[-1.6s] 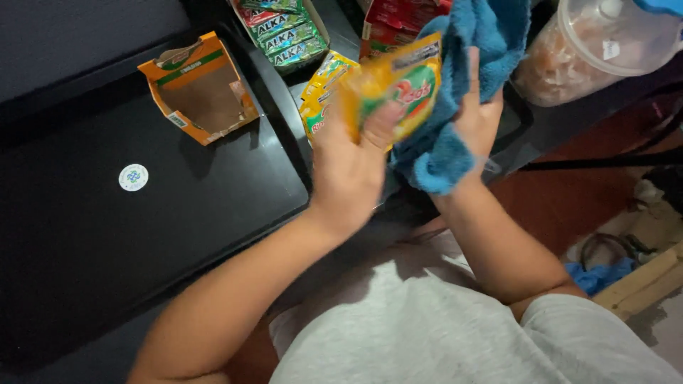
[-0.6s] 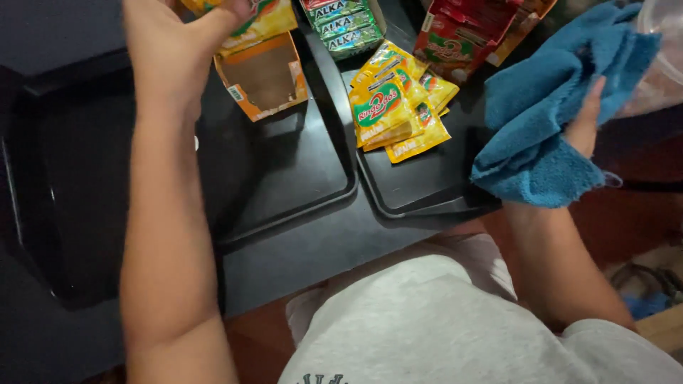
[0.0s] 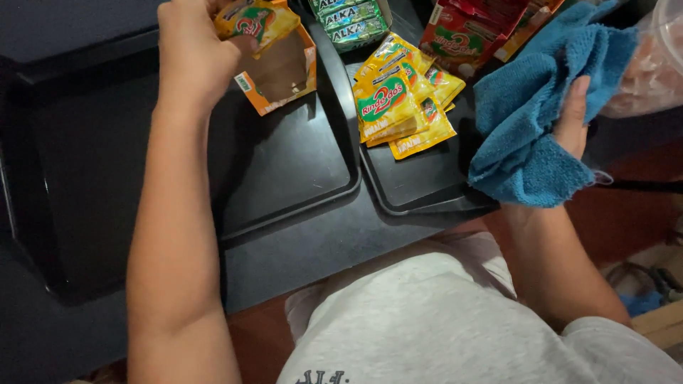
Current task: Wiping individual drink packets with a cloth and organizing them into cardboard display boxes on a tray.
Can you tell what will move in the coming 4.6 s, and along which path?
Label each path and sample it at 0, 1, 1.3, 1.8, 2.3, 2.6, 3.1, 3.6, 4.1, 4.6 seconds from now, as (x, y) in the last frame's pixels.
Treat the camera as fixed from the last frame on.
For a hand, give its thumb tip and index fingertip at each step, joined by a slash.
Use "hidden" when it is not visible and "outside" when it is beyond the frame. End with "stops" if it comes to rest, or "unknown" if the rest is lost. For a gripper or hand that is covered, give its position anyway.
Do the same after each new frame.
blue cloth: (539, 107) (528, 115) (524, 115) (520, 127) (524, 103) (556, 126) (625, 77) (546, 103) (541, 103) (538, 102)
yellow drink packet: (256, 23) (266, 61) stops
yellow drink packet: (384, 103) (384, 103) (384, 103) (402, 91) (519, 96) (520, 87) (540, 137) (249, 10) (261, 33) (265, 14)
left hand: (255, 40)/(244, 6) (249, 41)/(259, 13) (257, 47)/(257, 16) (398, 133)/(400, 59) (522, 135)/(508, 50) (496, 94)/(474, 23) (550, 197)/(546, 102) (253, 15)/outside (265, 39)/(249, 2) (252, 4)/outside
right hand: (587, 88)/(568, 64) (551, 93)/(549, 73) (544, 95)/(546, 74) (560, 96)/(555, 81) (554, 108)/(534, 103) (589, 91)/(549, 76) (623, 100)/(620, 84) (602, 87)/(580, 73) (596, 85)/(580, 79) (590, 89)/(575, 72)

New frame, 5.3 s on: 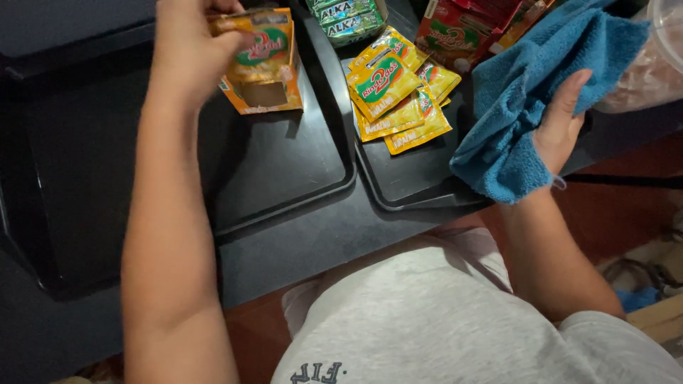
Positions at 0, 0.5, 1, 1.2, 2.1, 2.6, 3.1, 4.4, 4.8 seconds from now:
blue cloth: (531, 98) (520, 107) (526, 122) (520, 116) (546, 119) (543, 91) (532, 92) (530, 110) (516, 114)
yellow drink packet: (258, 48) (256, 63) (254, 62) (254, 62) (254, 62) (254, 62) (254, 62) hidden hidden
yellow drink packet: (381, 85) (381, 85) (389, 79) (429, 47) (500, 119) (401, 38) (225, 14) (263, 77) (263, 77)
yellow drink packet: (392, 47) (392, 47) (392, 47) (392, 47) (392, 47) (392, 47) (392, 47) (410, 66) (446, 44)
left hand: (241, 40)/(238, 16) (241, 38)/(230, 10) (392, 115)/(401, 48) (413, 73)/(427, 34) (489, 117)/(518, 77) (418, 65)/(425, 48) outside (404, 102)/(416, 26) (428, 53)/(444, 44)
right hand: (587, 80)/(574, 75) (576, 78)/(552, 59) (567, 82)/(540, 62) (558, 84)/(547, 67) (562, 116)/(538, 86) (573, 83)/(586, 73) (579, 72)/(584, 50) (586, 76)/(548, 64) (567, 84)/(540, 70)

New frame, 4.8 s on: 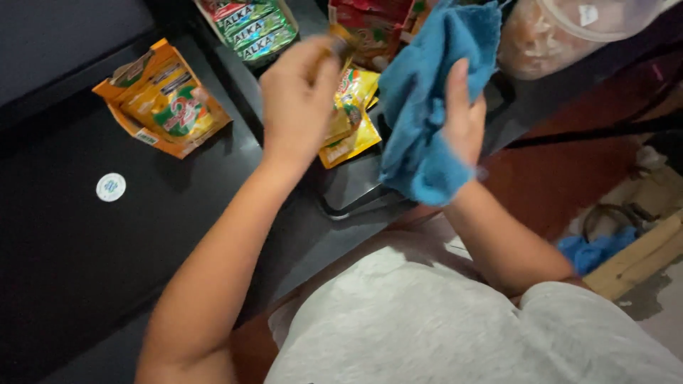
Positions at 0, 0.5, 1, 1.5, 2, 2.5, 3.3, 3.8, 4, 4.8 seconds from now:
blue cloth: (432, 101) (451, 72) (472, 86) (472, 71) (442, 77) (441, 81) (435, 97) (467, 64) (427, 103) (411, 87)
yellow drink packet: (336, 51) (407, 81) (435, 113) (401, 137) (109, 73) (149, 90) hidden hidden hidden hidden
yellow drink packet: (337, 123) (337, 123) (337, 123) (337, 123) (337, 123) (337, 123) (334, 74) (361, 112) (365, 121) (107, 66)
left hand: (329, 60)/(344, 47) (437, 128)/(405, 56) (396, 131)/(431, 81) (449, 144)/(443, 69) (97, 39)/(89, 38) (130, 63)/(115, 34) (329, 77)/(336, 36) (343, 103)/(314, 42) (355, 106)/(360, 71) (120, 52)/(93, 41)
right hand: (464, 67)/(448, 53) (442, 86)/(502, 46) (454, 116)/(478, 87) (459, 93)/(494, 63) (456, 64)/(497, 30) (459, 66)/(486, 31) (459, 58)/(465, 34) (488, 47)/(504, 16) (440, 109)/(449, 79) (422, 73)/(431, 65)

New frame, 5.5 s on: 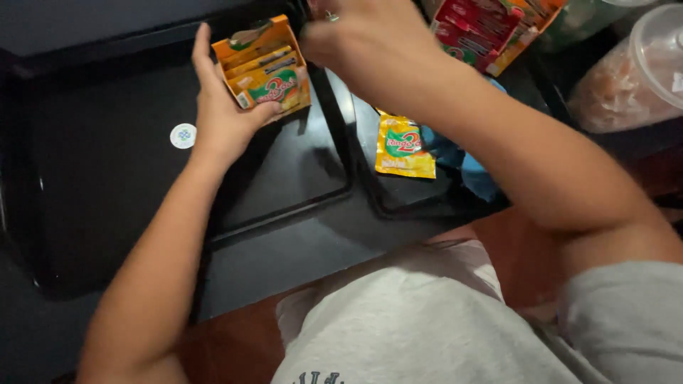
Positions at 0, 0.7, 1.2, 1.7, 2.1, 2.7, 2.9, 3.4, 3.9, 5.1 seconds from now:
blue cloth: (464, 155) (464, 155) (464, 155) (464, 155) (473, 125) (480, 91) (508, 81) (526, 101) (526, 103) (538, 118)
yellow drink packet: (406, 146) (406, 146) (406, 146) (406, 146) (413, 146) (423, 124) (429, 112) (446, 139) (284, 22) hidden
yellow drink packet: (453, 98) (453, 98) (453, 98) (453, 98) (453, 98) (453, 98) (453, 98) (453, 98) (453, 98) (433, 118)
left hand: (277, 107)/(204, 26) (289, 114)/(195, 25) (290, 110)/(204, 26) (285, 99)/(153, 15) (405, 178)/(445, 123) (446, 83)/(464, 67) (462, 102)/(470, 64) (454, 134)/(474, 95) (304, 38)/(314, 12) (420, 150)/(442, 104)
right hand: (301, 49)/(322, 53) (276, 77)/(273, 58) (277, 89)/(260, 46) (396, 92)/(380, 39) (475, 143)/(486, 108) (445, 136)/(449, 79) (507, 72)/(499, 32) (514, 131)/(542, 68) (536, 100)/(540, 60) (578, 103)/(571, 68)

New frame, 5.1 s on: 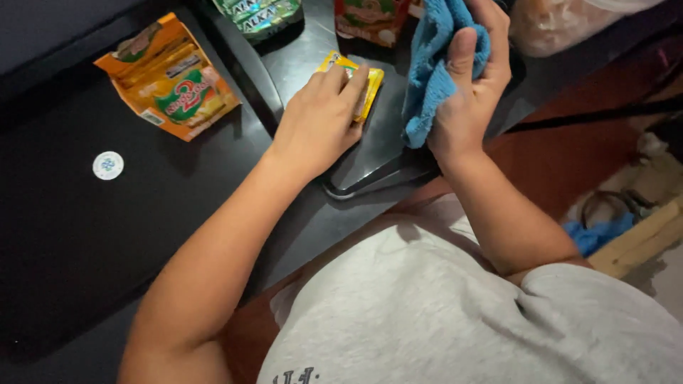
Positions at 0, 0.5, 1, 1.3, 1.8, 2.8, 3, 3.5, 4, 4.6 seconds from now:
blue cloth: (438, 64) (382, 79) (424, 100) (444, 77) (426, 54) (363, 56) stops
orange cardboard display box: (171, 79) (171, 79) (171, 79) (171, 79) (171, 79) (164, 81) (165, 82) (166, 82) (176, 78) (164, 67)
yellow drink packet: (354, 85) (360, 87) (367, 89) (393, 116) (152, 36) hidden hidden hidden hidden hidden
left hand: (356, 121)/(362, 68) (357, 97)/(378, 71) (354, 80)/(353, 48) (418, 150)/(410, 57) (123, 58)/(114, 22) (205, 109)/(67, 39) (202, 110)/(68, 40) (207, 109)/(63, 40) (212, 115)/(105, 43) (164, 93)/(18, 47)
right hand: (471, 38)/outside (385, 118)/(382, 60) (461, 95)/(461, 27) (462, 74)/(475, 12) (442, 40)/outside (188, 43)/(194, 45) (168, 59)/(181, 43) (185, 58)/(187, 50) (155, 40)/(171, 41) (315, 87)/(297, 37)

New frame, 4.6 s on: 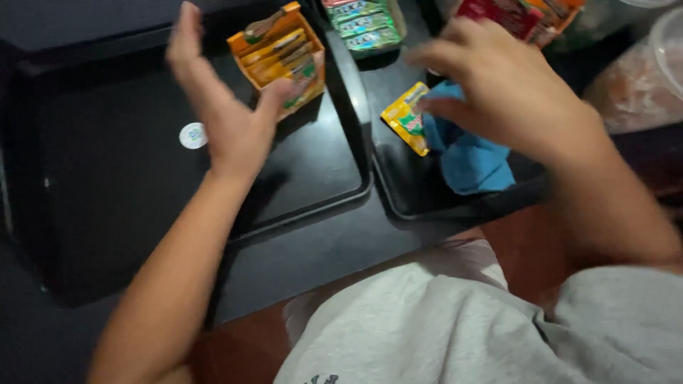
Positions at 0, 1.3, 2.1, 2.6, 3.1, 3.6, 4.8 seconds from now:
blue cloth: (470, 155) (607, 77) (585, 84) (559, 77) (479, 145) stops
orange cardboard display box: (279, 61) (279, 61) (279, 61) (279, 61) (279, 61) (276, 65) (285, 86)
yellow drink packet: (411, 117) (522, 130) (551, 96) (504, 105) (464, 118) (376, 1) (289, 74)
left hand: (290, 86)/(198, 20) (590, 164)/(572, 85) (549, 96)/(584, 60) (543, 122)/(531, 114) (483, 51)/(475, 20) (291, 100)/(193, 13) (284, 109)/(266, 105)
right hand: (415, 112)/(413, 66) (628, 83)/(633, 31) (616, 107)/(615, 69) (556, 104)/(585, 69) (512, 125)/(509, 83) (393, 10)/(381, 6) (287, 62)/(285, 55)

